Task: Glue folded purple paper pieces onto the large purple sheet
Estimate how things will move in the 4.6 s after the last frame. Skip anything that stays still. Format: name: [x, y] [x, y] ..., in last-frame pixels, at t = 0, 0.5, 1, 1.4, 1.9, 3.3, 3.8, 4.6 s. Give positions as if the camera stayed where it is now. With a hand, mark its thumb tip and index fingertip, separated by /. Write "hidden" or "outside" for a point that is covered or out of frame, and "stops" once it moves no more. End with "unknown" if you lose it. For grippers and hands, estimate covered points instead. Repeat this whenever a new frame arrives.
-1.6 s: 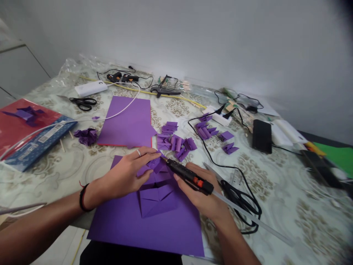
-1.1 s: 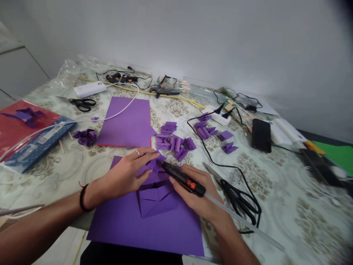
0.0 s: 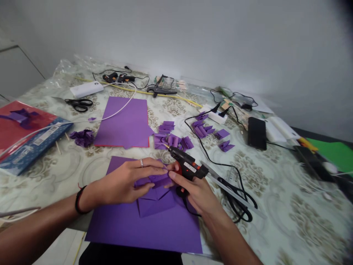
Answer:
black hot glue gun: [188, 163] [190, 162] [190, 163] [189, 167] [184, 171] [188, 171] [190, 163] [190, 162]
small folded purple paper piece: [160, 179] [160, 176] [160, 173] [159, 178] [158, 180] [159, 177] [156, 168] [156, 167]
left hand: [153, 183]/[173, 174] [154, 172]/[163, 174] [156, 178]/[160, 178] [156, 178]/[158, 174] [156, 176]/[158, 178] [156, 175]/[157, 178] [149, 164]/[147, 171] [150, 167]/[151, 171]
right hand: [170, 172]/[173, 170] [171, 170]/[174, 171] [171, 172]/[174, 172] [170, 173]/[172, 175] [160, 177]/[165, 176] [164, 174]/[171, 175] [170, 168]/[170, 165] [167, 169]/[166, 170]

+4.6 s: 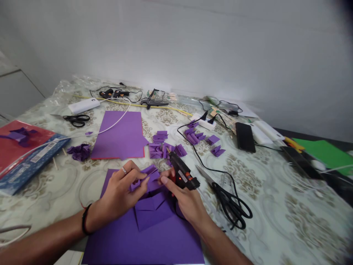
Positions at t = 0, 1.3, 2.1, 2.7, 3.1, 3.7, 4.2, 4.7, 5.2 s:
black hot glue gun: [183, 170] [192, 171] [186, 180] [182, 180] [178, 176] [179, 175] [179, 171] [178, 175] [180, 172]
small folded purple paper piece: [151, 177] [157, 177] [156, 184] [153, 177] [152, 179] [153, 178] [156, 177] [155, 174] [156, 177]
left hand: [145, 177]/[146, 181] [149, 177]/[150, 179] [152, 181]/[156, 184] [154, 184]/[149, 176] [151, 178]/[149, 180] [146, 174]/[145, 180] [144, 175]/[142, 178] [148, 175]/[147, 178] [151, 177]/[147, 175]
right hand: [161, 178]/[161, 179] [169, 177]/[175, 175] [164, 182]/[174, 184] [161, 180]/[171, 181] [158, 179]/[166, 179] [161, 178]/[168, 179] [165, 180]/[170, 175] [163, 177]/[167, 175] [161, 176]/[169, 175]

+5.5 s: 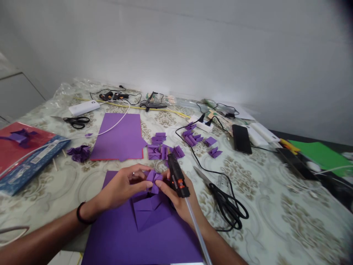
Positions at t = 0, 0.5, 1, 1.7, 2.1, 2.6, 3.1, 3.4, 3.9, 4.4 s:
black hot glue gun: [177, 175] [228, 165] [230, 146] [251, 139] [250, 140] [230, 143] [196, 164] [196, 171] [188, 176] [191, 165]
small folded purple paper piece: [153, 180] [150, 150] hidden hidden hidden hidden hidden hidden hidden hidden
small folded purple paper piece: [215, 152] [215, 152] [215, 152] [231, 143] [229, 144] [213, 145] [172, 161] [163, 174] [159, 184] [164, 179]
left hand: [152, 183]/[152, 173] [152, 156]/[151, 148] [144, 159]/[146, 160] [158, 163]/[162, 150] [158, 110]/[153, 111] [174, 137]/[172, 124] [176, 170]/[174, 154] [166, 175]/[163, 156] [163, 174]/[167, 179] [158, 183]/[175, 176]
right hand: [157, 181]/[166, 180] [206, 167]/[202, 165] [218, 143]/[220, 146] [229, 142]/[237, 148] [225, 143]/[233, 148] [211, 147]/[217, 148] [178, 168]/[184, 169] [174, 174]/[176, 168] [167, 181]/[173, 180] [173, 175]/[180, 176]

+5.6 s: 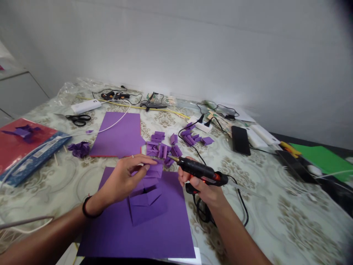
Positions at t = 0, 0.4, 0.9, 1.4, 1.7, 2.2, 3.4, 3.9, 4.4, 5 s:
black hot glue gun: [200, 172] [186, 178] [180, 178] [179, 178] [180, 178] [181, 176] [176, 176] [191, 160] [191, 161] [188, 165]
small folded purple paper piece: [154, 171] [151, 166] [152, 166] [152, 166] [151, 166] [151, 165] [148, 163] [157, 167] [159, 171] [161, 176]
left hand: [148, 166]/[158, 166] [152, 171]/[157, 160] [152, 171]/[160, 161] [152, 171]/[160, 161] [152, 170]/[159, 159] [150, 169]/[156, 158] [147, 165]/[157, 158] [157, 181]/[161, 163] [157, 179]/[156, 168] [158, 179]/[161, 175]
right hand: [189, 179]/[183, 182] [170, 181]/[182, 188] [166, 179]/[179, 188] [166, 179]/[178, 189] [167, 177]/[179, 188] [169, 175]/[183, 186] [170, 176]/[179, 183] [175, 163]/[170, 163] [173, 167]/[169, 167] [171, 170]/[173, 173]

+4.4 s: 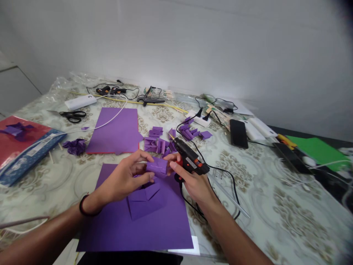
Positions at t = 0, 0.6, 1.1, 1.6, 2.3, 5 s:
black hot glue gun: [189, 155] [186, 159] [183, 163] [178, 167] [179, 169] [193, 156]
small folded purple paper piece: [157, 166] [159, 172] [160, 173] [156, 176] [156, 173] [167, 159]
left hand: [155, 175]/[153, 163] [156, 175]/[159, 171] [156, 174]/[158, 172] [155, 173]/[155, 169] [156, 171]/[155, 172] unknown
right hand: [171, 162]/[167, 162] [168, 165]/[171, 168] [163, 169]/[168, 168] [159, 172]/[164, 172] [160, 173]/[165, 171] [174, 159]/[178, 159]

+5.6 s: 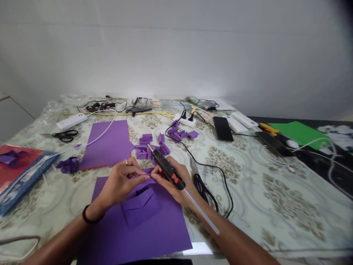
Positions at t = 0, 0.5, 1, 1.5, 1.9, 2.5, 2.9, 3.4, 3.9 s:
black hot glue gun: [167, 169] [169, 166] [176, 158] [168, 165] [168, 164] [170, 162] [170, 162] stops
left hand: [150, 175]/[149, 177] [147, 173]/[147, 177] [145, 172]/[149, 174] [143, 171]/[148, 173] [147, 171]/[148, 167] [146, 177]/[152, 165] [146, 174]/[153, 167] [146, 172]/[150, 166] [142, 172]/[145, 178]
right hand: [152, 175]/[157, 173] [152, 173]/[157, 173] [159, 162]/[162, 164] [152, 175]/[153, 168] [151, 173]/[157, 169] [154, 169]/[160, 166] stops

